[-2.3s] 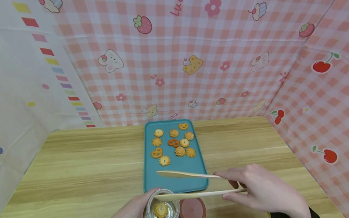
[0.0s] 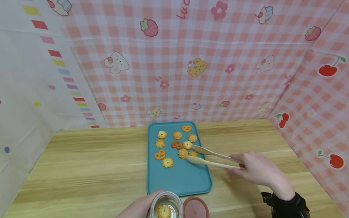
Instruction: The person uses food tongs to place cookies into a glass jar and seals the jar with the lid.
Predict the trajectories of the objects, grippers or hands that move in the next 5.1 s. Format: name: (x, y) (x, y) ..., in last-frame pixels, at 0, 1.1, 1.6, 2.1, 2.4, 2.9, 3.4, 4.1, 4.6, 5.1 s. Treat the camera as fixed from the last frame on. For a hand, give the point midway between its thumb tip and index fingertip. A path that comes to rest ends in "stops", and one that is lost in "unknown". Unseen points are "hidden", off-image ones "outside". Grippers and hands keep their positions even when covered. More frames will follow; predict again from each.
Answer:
wooden food tongs: (215, 159) (215, 160) (214, 160) (214, 159) (212, 164) (211, 170) (210, 179) (209, 196) (206, 199) (205, 183)
golden star-shaped cookie: (193, 154) (193, 154) (191, 154) (189, 154) (183, 157) (178, 164) (174, 176) (168, 199) (166, 204) (164, 210)
right hand: (225, 163) (224, 164) (223, 163) (224, 163) (224, 167) (224, 172) (226, 181) (223, 194) (219, 196) (217, 184)

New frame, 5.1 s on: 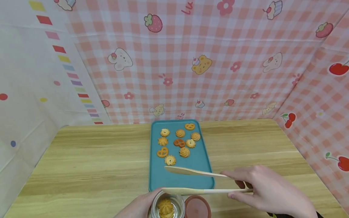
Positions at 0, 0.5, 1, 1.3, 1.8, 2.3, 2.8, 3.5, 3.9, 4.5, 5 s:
wooden food tongs: (208, 183) (204, 169) (199, 166) (198, 165) (197, 164) (196, 164) (196, 164) (198, 165) (201, 166) (207, 176) (209, 185)
pale scalloped cookie with dark center: (170, 160) (170, 160) (170, 160) (170, 160) (170, 160) (170, 160) (170, 159) (171, 160) (171, 163) (170, 174) (168, 187)
right hand: (220, 184) (215, 172) (209, 168) (207, 166) (205, 168) (204, 168) (205, 169) (209, 169) (213, 168) (221, 177) (224, 183)

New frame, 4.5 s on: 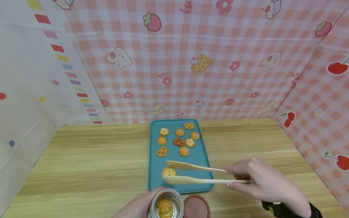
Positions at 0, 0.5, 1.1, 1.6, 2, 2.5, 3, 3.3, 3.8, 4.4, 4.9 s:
wooden food tongs: (206, 175) (208, 184) (208, 191) (208, 193) (207, 183) (207, 166) (211, 156) (210, 157) (208, 157) stops
pale scalloped cookie with dark center: (169, 174) (168, 186) (167, 196) (167, 200) (172, 214) stops
right hand: (220, 176) (223, 182) (223, 188) (222, 189) (220, 182) (218, 168) (219, 162) (219, 164) (217, 161) stops

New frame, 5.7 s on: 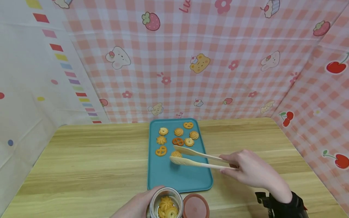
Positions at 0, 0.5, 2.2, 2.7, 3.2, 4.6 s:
wooden food tongs: (205, 160) (206, 167) (204, 193) (203, 184) (199, 167) (185, 156)
golden swirl cookie: (176, 156) (172, 164) (164, 198) (160, 211) stops
right hand: (215, 163) (218, 169) (218, 191) (217, 182) (210, 169) (194, 160)

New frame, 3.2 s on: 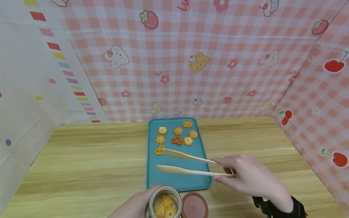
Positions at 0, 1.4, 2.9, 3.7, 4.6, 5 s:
wooden food tongs: (197, 166) (183, 155) (183, 156) (190, 160) (201, 184) (205, 190)
golden pretzel cookie: (159, 150) (159, 150) (162, 149) (161, 154) (162, 188) (165, 196)
right hand: (209, 168) (193, 159) (192, 162) (201, 164) (216, 182) (221, 187)

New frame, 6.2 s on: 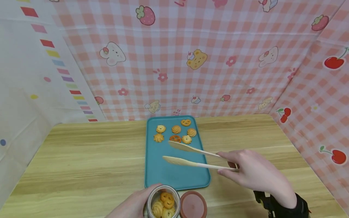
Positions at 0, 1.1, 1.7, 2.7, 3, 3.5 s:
wooden food tongs: (203, 159) (196, 145) (194, 147) (195, 148) (196, 151) (195, 152)
brown pretzel cookie: (175, 139) (175, 139) (174, 140) (172, 142) (174, 146) (174, 146)
right hand: (212, 162) (204, 150) (203, 153) (204, 152) (207, 157) (204, 156)

